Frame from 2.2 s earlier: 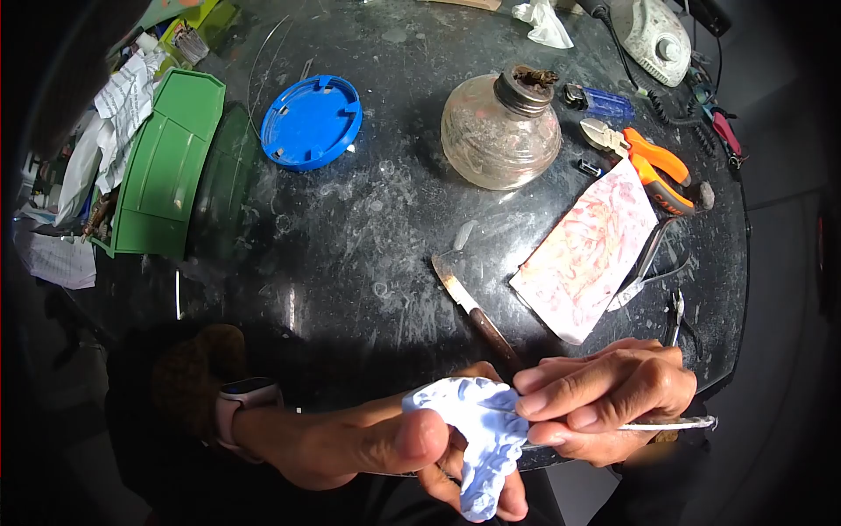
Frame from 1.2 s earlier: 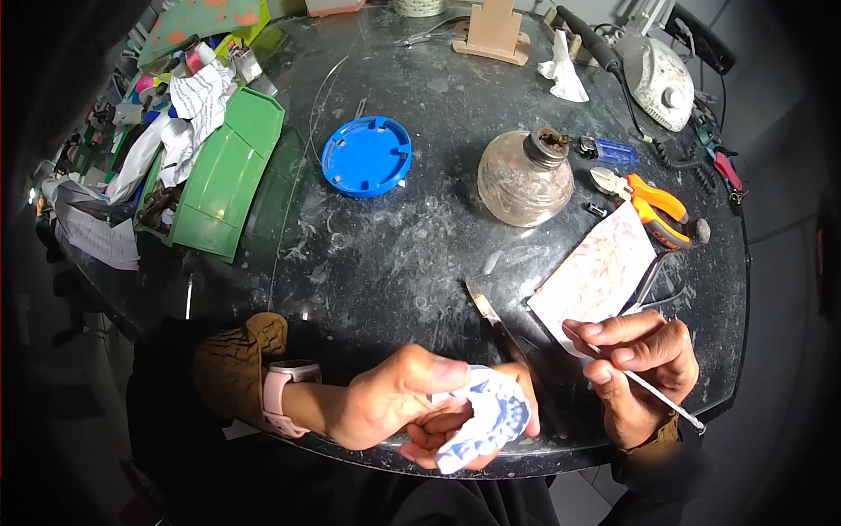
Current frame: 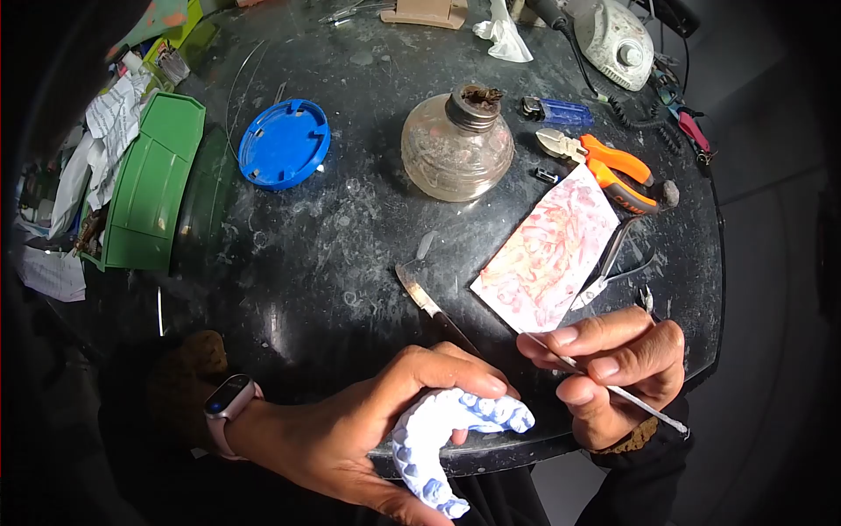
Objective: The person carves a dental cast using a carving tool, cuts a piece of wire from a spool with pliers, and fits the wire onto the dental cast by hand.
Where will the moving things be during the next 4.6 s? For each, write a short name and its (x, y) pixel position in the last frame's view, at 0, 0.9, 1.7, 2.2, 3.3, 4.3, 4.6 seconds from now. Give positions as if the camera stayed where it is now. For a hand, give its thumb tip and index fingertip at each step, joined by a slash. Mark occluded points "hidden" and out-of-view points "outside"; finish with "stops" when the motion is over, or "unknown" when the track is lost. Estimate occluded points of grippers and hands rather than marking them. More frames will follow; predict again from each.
pale blue dental cast: (434, 427) (407, 430) (407, 435) (410, 446) (410, 442) (404, 435) (401, 431)
thin metal carving tool: (605, 383) (575, 447) (558, 451) (593, 439) (571, 422) (600, 379) (603, 392)
left hand: outside/(481, 384) (445, 506)/(441, 385) (449, 494)/(448, 392) (444, 497)/(449, 409) (436, 478)/(436, 406) (436, 501)/(439, 401) (440, 489)/(450, 397)
right hand: (539, 403)/(594, 364) (503, 458)/(554, 441) (511, 460)/(528, 460) (491, 444)/(540, 424) (491, 421)/(540, 413) (516, 414)/(565, 383) (519, 426)/(564, 391)

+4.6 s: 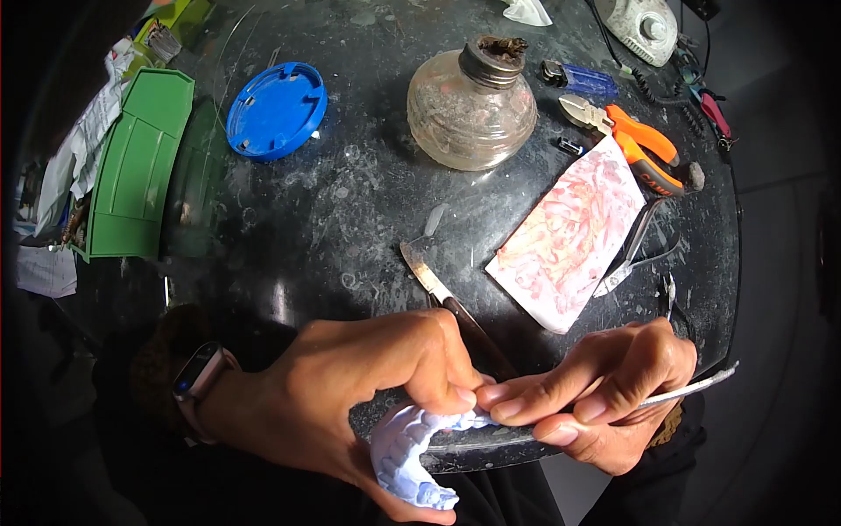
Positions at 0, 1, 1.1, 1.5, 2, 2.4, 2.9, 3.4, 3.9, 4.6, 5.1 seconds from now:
pale blue dental cast: (405, 444) (416, 448) (411, 453) (417, 452) (425, 424) (414, 403) (422, 359) (427, 371) (437, 389) (438, 387) (435, 382)
thin metal carving tool: (637, 404) (646, 395) (664, 397) (670, 431) (653, 441) (642, 442) (609, 454) (589, 454) (537, 456) (481, 414) (471, 401)
left hand: (448, 504)/(464, 411) (454, 500)/(466, 407) (450, 511)/(466, 415) outside/(479, 418) outside/(496, 382) (415, 513)/(440, 347) (460, 455)/(478, 330) (445, 452)/(445, 355) (439, 444)/(448, 366) (443, 426)/(445, 357) (445, 429)/(446, 354)
right hand: (540, 438)/(595, 402) (546, 427)/(597, 403) (560, 435)/(608, 406) (586, 457)/(636, 432) (590, 454)/(634, 434) (568, 443)/(609, 428) (542, 447)/(589, 437) (519, 457)/(568, 448) (496, 448)/(533, 460) (511, 431)/(524, 444) (510, 430)/(487, 407)

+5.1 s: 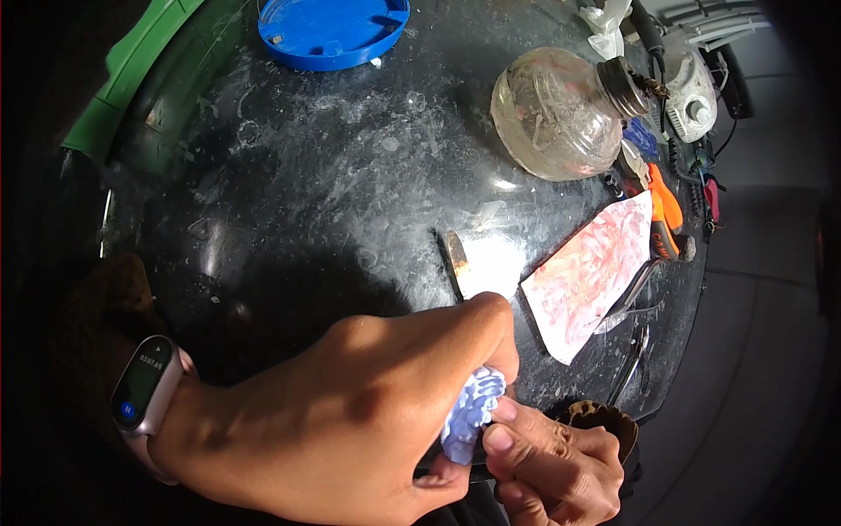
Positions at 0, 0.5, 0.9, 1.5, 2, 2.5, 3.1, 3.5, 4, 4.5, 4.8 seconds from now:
pale blue dental cast: (472, 409) (490, 417) (491, 421) (480, 417) (473, 415) (481, 417) (473, 416) (474, 423) (475, 422) (469, 415) (478, 413)
thin metal carving tool: (488, 427) (509, 442) (557, 490) (543, 485) (534, 482) (554, 483) (545, 486) (555, 486) (549, 489) (542, 480) (554, 478)
left hand: (470, 460)/(500, 380) (472, 472)/(512, 390) (478, 467)/(544, 385) (480, 456)/(538, 398) (466, 473)/(497, 387) (472, 473)/(529, 386) (468, 486)/(506, 398) (446, 476)/(489, 410) (466, 471)/(506, 402) (467, 465)/(506, 406) (489, 468)/(535, 374)
right hand: (521, 458)/(519, 437) (514, 465)/(564, 486) (510, 470)/(563, 490) (539, 465)/(532, 466) (538, 479)/(545, 474) (557, 448)/(563, 454) (546, 473)/(522, 449) (525, 468)/(566, 482) (535, 464)/(553, 481) (539, 460)/(529, 463) (521, 459)/(559, 478)

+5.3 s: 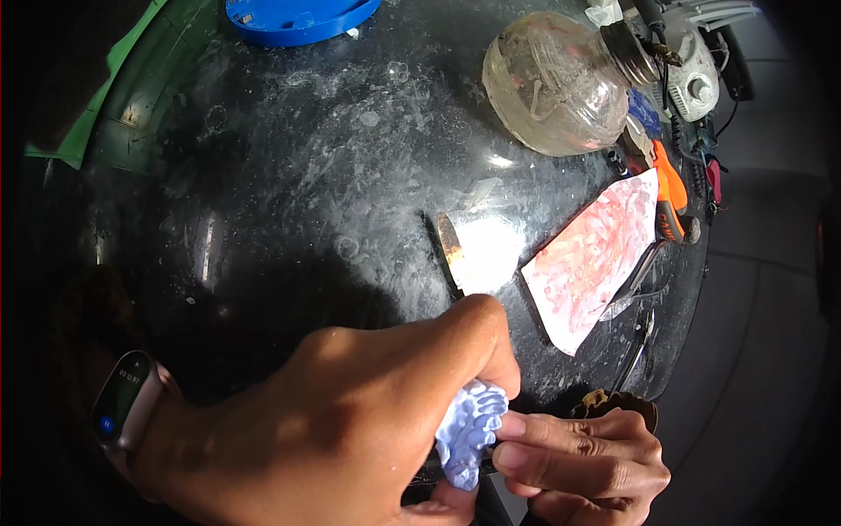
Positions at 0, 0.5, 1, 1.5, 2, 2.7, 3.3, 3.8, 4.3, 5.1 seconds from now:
pale blue dental cast: (470, 426) (466, 426) (467, 413) (491, 403) (501, 461) (503, 434) (496, 422) (505, 422) (499, 410) (497, 391)
thin metal carving tool: (552, 490) (547, 492) (573, 476) (680, 399) (681, 446) (619, 478) (609, 479) (618, 479) (597, 482) (619, 477)
left hand: (461, 483)/(507, 397) (445, 480)/(492, 403) (470, 483)/(494, 382) (495, 492)/(564, 378) outside/(551, 430) (480, 518)/(576, 410) (475, 501)/(572, 421) (501, 496)/(540, 378) (493, 468)/(517, 358) (483, 453)/(507, 351)
right hand: (546, 464)/(584, 494) (558, 461)/(581, 485) (536, 465)/(572, 485) (667, 404)/(686, 371) (622, 477)/(678, 429) (540, 486)/(611, 480) (534, 471)/(582, 481) (552, 471)/(604, 477) (531, 445)/(596, 477) (540, 436)/(609, 458)

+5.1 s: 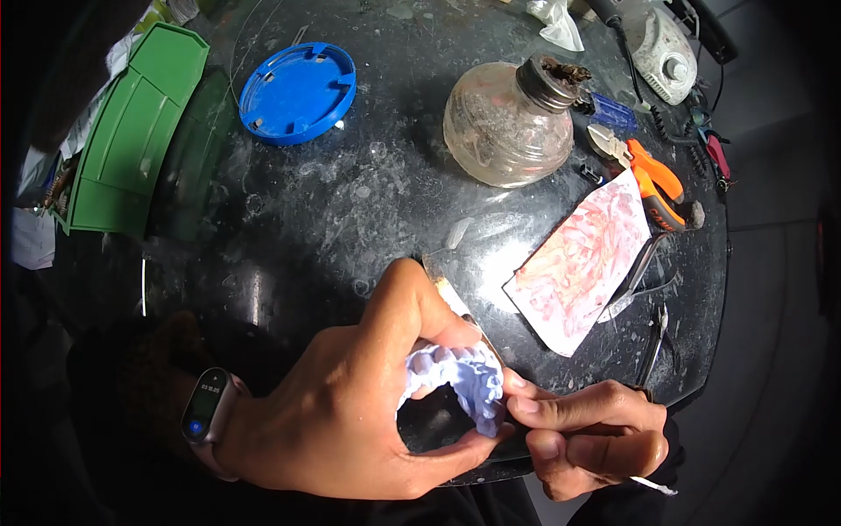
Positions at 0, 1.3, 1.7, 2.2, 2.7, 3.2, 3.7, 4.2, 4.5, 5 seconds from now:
pale blue dental cast: (467, 379) (462, 439) (461, 448) (464, 451) (466, 462) (472, 468) (470, 474) (470, 465) (474, 456) (472, 449)
thin metal carving tool: (598, 460) (644, 449) (641, 455) (637, 469) (628, 487) (615, 496) (627, 488) (631, 495) (618, 484) (614, 496)
left hand: (474, 437)/(452, 342) outside/(482, 407) outside/(477, 413) outside/(487, 429) outside/(494, 434) outside/(508, 445) outside/(504, 456) outside/(499, 451) outside/(497, 434) (464, 517)/(496, 432)
right hand: (522, 423)/(582, 440) (574, 451)/(638, 425) (569, 457)/(635, 433) (559, 484)/(621, 461) (541, 498)/(565, 501) (540, 498)/(570, 500) (538, 505)/(595, 480) (532, 515)/(588, 500) (537, 501)/(603, 476) (522, 507)/(582, 491)

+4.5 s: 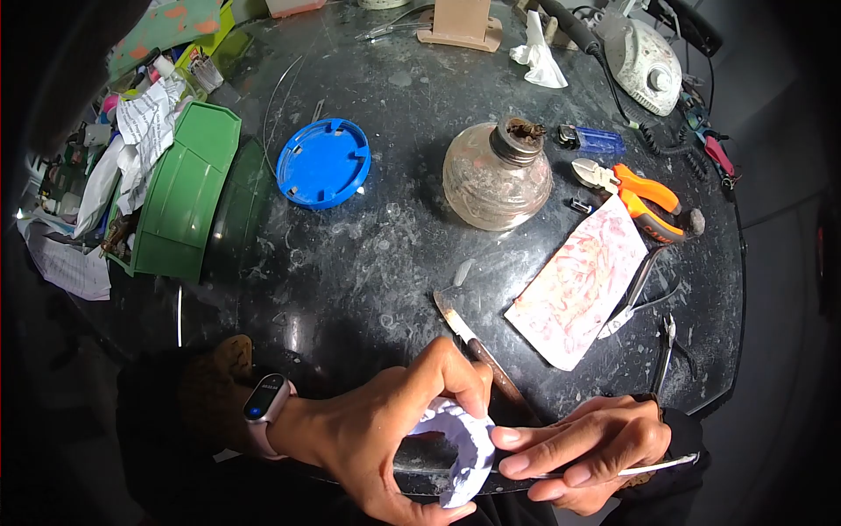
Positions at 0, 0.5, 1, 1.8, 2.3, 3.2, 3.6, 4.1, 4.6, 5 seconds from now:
pale blue dental cast: (465, 441) (464, 435) (460, 424) (463, 445) (465, 446) (481, 444) (476, 455) (470, 426) (463, 394) (463, 394)
thin metal carving tool: (598, 475) (595, 486) (591, 484) (607, 469) (738, 374) (639, 295) (616, 287) (625, 288) (634, 291) (651, 288)
pink-stained white paper: (578, 283) (578, 283) (578, 283) (578, 283) (578, 283) (578, 283) (578, 283) (578, 283) (578, 281) (604, 279)
left hand: (465, 512)/(478, 419) (462, 500)/(474, 415) (466, 490)/(471, 401) (479, 465)/(486, 417) (471, 463)/(473, 426) (472, 467)/(471, 402) (473, 452)/(479, 402) (445, 435)/(488, 382) (314, 299)/(323, 185) (265, 139)/(236, 103)
right hand: (526, 488)/(580, 465) (513, 493)/(563, 479) (502, 483)/(553, 474) (521, 479)/(582, 460) (692, 332)/(682, 333) (637, 302)/(659, 304) (618, 295)/(641, 302) (622, 293)/(643, 299) (574, 411)/(595, 349) (584, 401)/(622, 346)

